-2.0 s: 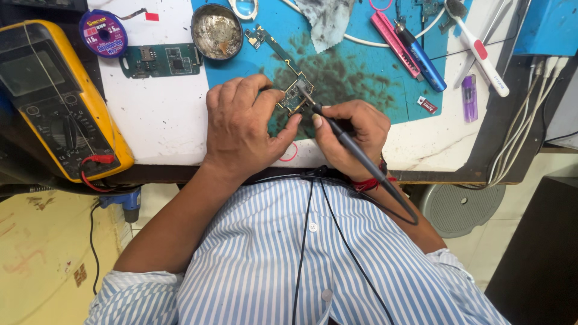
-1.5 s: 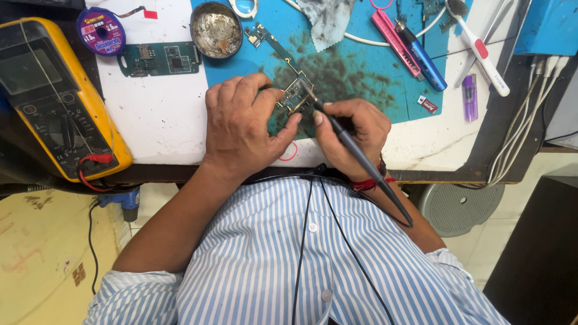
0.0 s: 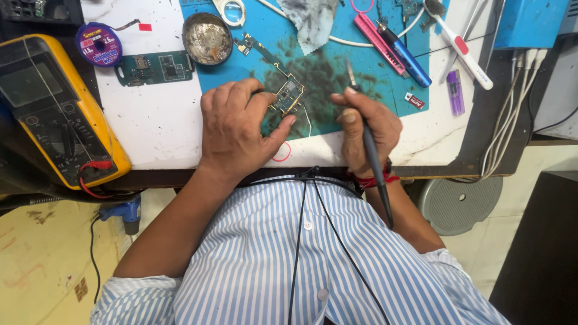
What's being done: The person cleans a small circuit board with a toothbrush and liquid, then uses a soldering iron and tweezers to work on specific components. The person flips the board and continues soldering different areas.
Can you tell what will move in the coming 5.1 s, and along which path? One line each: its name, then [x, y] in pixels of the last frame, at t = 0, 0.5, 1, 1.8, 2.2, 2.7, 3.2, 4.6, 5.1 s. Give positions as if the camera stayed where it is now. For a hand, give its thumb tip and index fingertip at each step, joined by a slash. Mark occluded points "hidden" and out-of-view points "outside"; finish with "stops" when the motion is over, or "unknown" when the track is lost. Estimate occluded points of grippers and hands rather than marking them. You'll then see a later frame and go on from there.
black soldering iron: [368, 140] [481, 89] [500, 88] [373, 151] [346, 139] [342, 139] [343, 140] [340, 147] [339, 145]
metal tweezers: [465, 36] [465, 36] [353, 57] [200, 86] [142, 51] [146, 53] [131, 55] [248, 92] [248, 93]
white and red toothbrush: [461, 45] [461, 45] [496, 29] [480, 33] stops
left hand: [290, 121]/[272, 97] [290, 125]/[276, 104] [286, 123]/[273, 105] [234, 101]/[230, 93] [185, 35]/[171, 31] [188, 33]/[175, 28] [174, 36]/[159, 33] [276, 90]/[271, 89] [276, 91]/[270, 88]
right hand: [347, 107]/[349, 88] [472, 65]/[501, 41] [520, 53]/[528, 42] [337, 132]/[354, 115] [322, 113]/[331, 98] [318, 111]/[326, 99] [319, 112]/[326, 99] [308, 120]/[317, 114] [307, 121]/[315, 113]

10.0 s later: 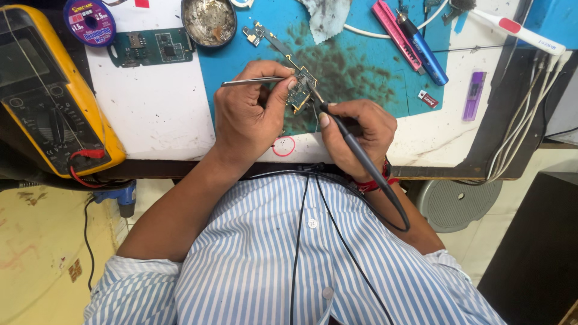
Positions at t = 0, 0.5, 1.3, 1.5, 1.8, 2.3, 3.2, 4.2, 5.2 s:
black soldering iron: [352, 143] [352, 143] [363, 139] [343, 135] [321, 134] [351, 129] [346, 138] stops
small circuit board with long arm: [301, 88] [300, 89] [299, 91] [299, 91] [284, 85] [284, 82] [286, 77] stops
metal tweezers: [258, 80] [259, 80] [253, 78] [236, 76] [199, 80] [237, 88] stops
left hand: [292, 78]/[287, 76] [292, 78]/[287, 77] [287, 78]/[281, 75] [274, 76]/[264, 67] [242, 75]/[226, 64] [269, 86]/[262, 82] [273, 84]/[266, 81] stops
right hand: [323, 114]/[332, 106] [322, 113]/[331, 105] [336, 109]/[342, 92] [322, 111]/[326, 83] [292, 115]/[301, 88] [323, 103]/[334, 82] [316, 115]/[323, 103] [313, 110]/[320, 98] [318, 113]/[325, 102]

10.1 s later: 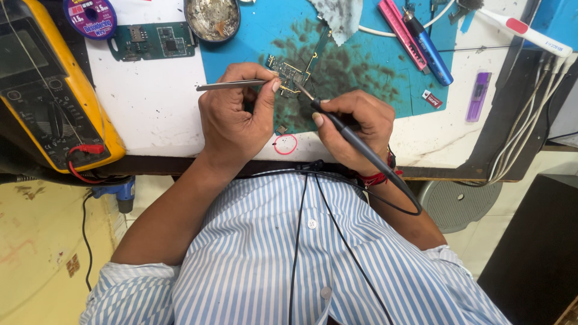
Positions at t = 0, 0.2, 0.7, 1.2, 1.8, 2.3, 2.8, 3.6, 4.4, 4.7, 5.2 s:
black soldering iron: [350, 137] [360, 136] [335, 105] [333, 134] [349, 139] [345, 138] [345, 138] stops
small circuit board with long arm: [291, 76] [290, 75] [288, 76] [296, 65] [293, 67] [294, 66] [295, 63] stops
metal tweezers: [240, 85] [240, 84] [216, 82] [221, 83] [235, 86] stops
left hand: [275, 80]/[270, 77] [274, 80]/[269, 78] [258, 75]/[247, 71] [263, 72]/[253, 65] [270, 83]/[262, 76] [271, 80]/[263, 74] stops
right hand: [320, 114]/[328, 103] [328, 110]/[332, 95] [320, 75]/[312, 56] [305, 102]/[319, 75] [314, 112]/[325, 106] stops

